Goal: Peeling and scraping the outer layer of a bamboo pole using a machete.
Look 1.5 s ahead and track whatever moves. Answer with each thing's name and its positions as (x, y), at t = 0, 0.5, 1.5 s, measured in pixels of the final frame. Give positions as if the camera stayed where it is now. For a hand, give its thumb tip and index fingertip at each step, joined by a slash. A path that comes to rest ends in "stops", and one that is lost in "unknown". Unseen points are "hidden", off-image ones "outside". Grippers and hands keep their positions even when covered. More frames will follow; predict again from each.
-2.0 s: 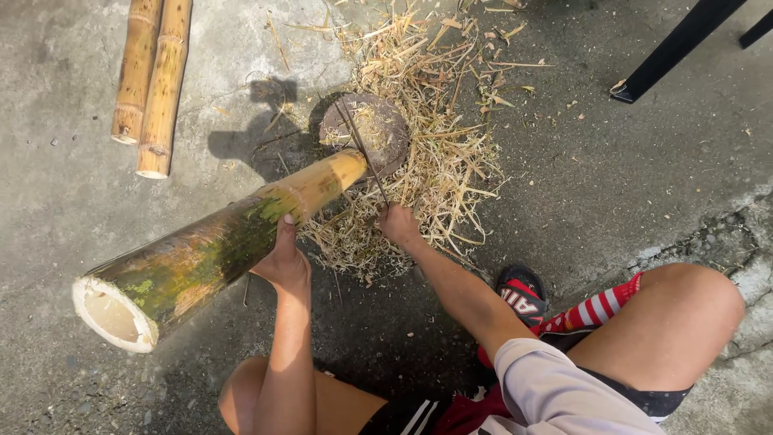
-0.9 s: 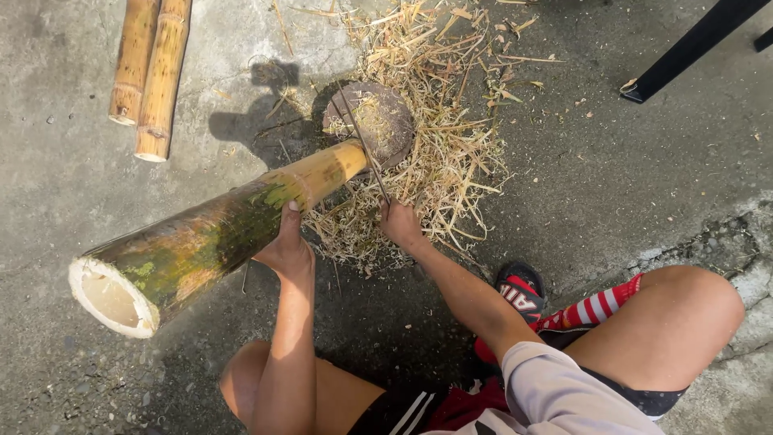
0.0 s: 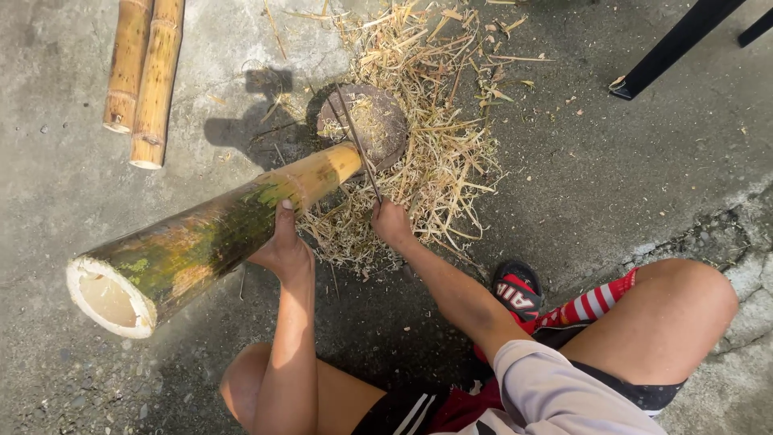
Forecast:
thick green partly peeled bamboo pole: (223, 230) (219, 230) (233, 210)
machete: (360, 147) (361, 154) (381, 152)
left hand: (284, 204)/(249, 199) (283, 206)/(239, 201) (305, 213)/(279, 189)
right hand: (375, 204)/(381, 208) (379, 212)/(385, 215) (397, 200)/(396, 199)

